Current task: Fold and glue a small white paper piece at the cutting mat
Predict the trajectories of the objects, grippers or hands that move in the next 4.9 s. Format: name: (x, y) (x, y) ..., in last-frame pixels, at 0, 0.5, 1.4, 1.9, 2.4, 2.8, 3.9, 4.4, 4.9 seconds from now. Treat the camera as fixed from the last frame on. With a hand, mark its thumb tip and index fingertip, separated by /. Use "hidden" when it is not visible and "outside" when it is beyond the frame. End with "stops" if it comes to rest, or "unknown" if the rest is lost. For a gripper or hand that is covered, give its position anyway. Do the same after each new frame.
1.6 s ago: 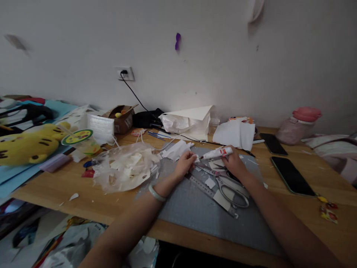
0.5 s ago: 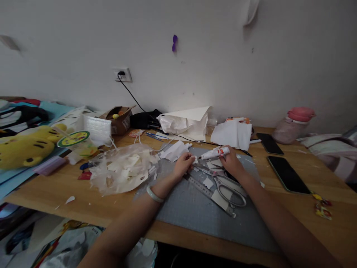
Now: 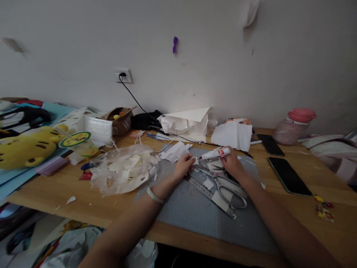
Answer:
white hot glue gun: (218, 153) (218, 152) (230, 141) (223, 147) stops
small folded white paper piece: (195, 161) (196, 161) (199, 164) (203, 168) (210, 175) (211, 178) stops
left hand: (195, 159)/(194, 161) (196, 159)/(194, 161) (201, 162)/(199, 164) (204, 167)/(203, 161) (211, 172)/(207, 170) (215, 174)/(209, 173) (211, 174)/(207, 173) (208, 175)/(209, 176) (209, 177)/(210, 178)
right hand: (221, 155)/(218, 153) (221, 155)/(218, 153) (227, 147)/(227, 145) (226, 150)/(225, 148) (213, 177)/(213, 179) (211, 178)/(211, 180) (211, 177)/(212, 180) stops

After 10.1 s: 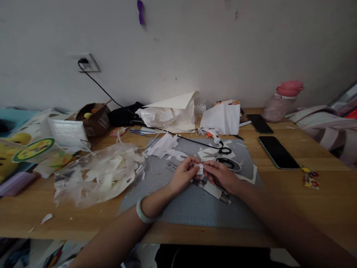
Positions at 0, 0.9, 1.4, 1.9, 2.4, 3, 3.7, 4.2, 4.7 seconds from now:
left hand: (204, 166)/(200, 164) (206, 168)/(202, 165) (204, 167)/(201, 165) (205, 168)/(201, 166) (205, 166)/(202, 166) (205, 167)/(201, 173) stops

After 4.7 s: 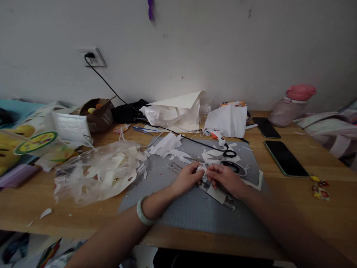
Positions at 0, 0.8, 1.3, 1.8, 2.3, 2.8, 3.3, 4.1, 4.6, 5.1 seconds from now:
white hot glue gun: (217, 135) (217, 135) (217, 135) (217, 135) (217, 133) (221, 134) (209, 139) stops
small folded white paper piece: (202, 172) (204, 171) (203, 172) (203, 169) (202, 166) (186, 152) stops
left hand: (206, 170)/(204, 174) (207, 171)/(203, 174) (208, 173)/(203, 175) (205, 168)/(202, 172) (204, 166)/(200, 169) (188, 150)/(184, 156) stops
right hand: (206, 172)/(207, 175) (206, 171)/(206, 174) (206, 172)/(207, 177) (207, 169)/(207, 175) (216, 137)/(222, 143) (219, 138)/(218, 133) (209, 144)/(210, 138) (211, 145)/(206, 137) stops

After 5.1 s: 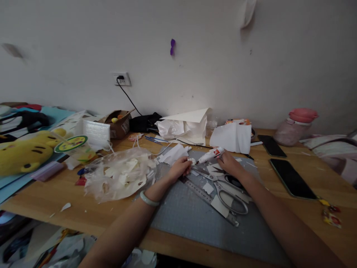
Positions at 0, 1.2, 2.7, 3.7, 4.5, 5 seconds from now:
white hot glue gun: (213, 153) (214, 152) (215, 151) (218, 145) (215, 149) (217, 150)
small folded white paper piece: (192, 161) (193, 163) (194, 164) (205, 173) (207, 176) (209, 179)
left hand: (192, 162)/(190, 165) (194, 163)/(191, 166) (196, 164)/(192, 167) (205, 171)/(201, 178) (207, 174)/(204, 181) (209, 176)/(207, 182)
right hand: (217, 158)/(212, 151) (218, 156)/(214, 153) (219, 156)/(217, 155) (219, 150)/(220, 147) (220, 153)/(218, 149) (212, 171)/(211, 175)

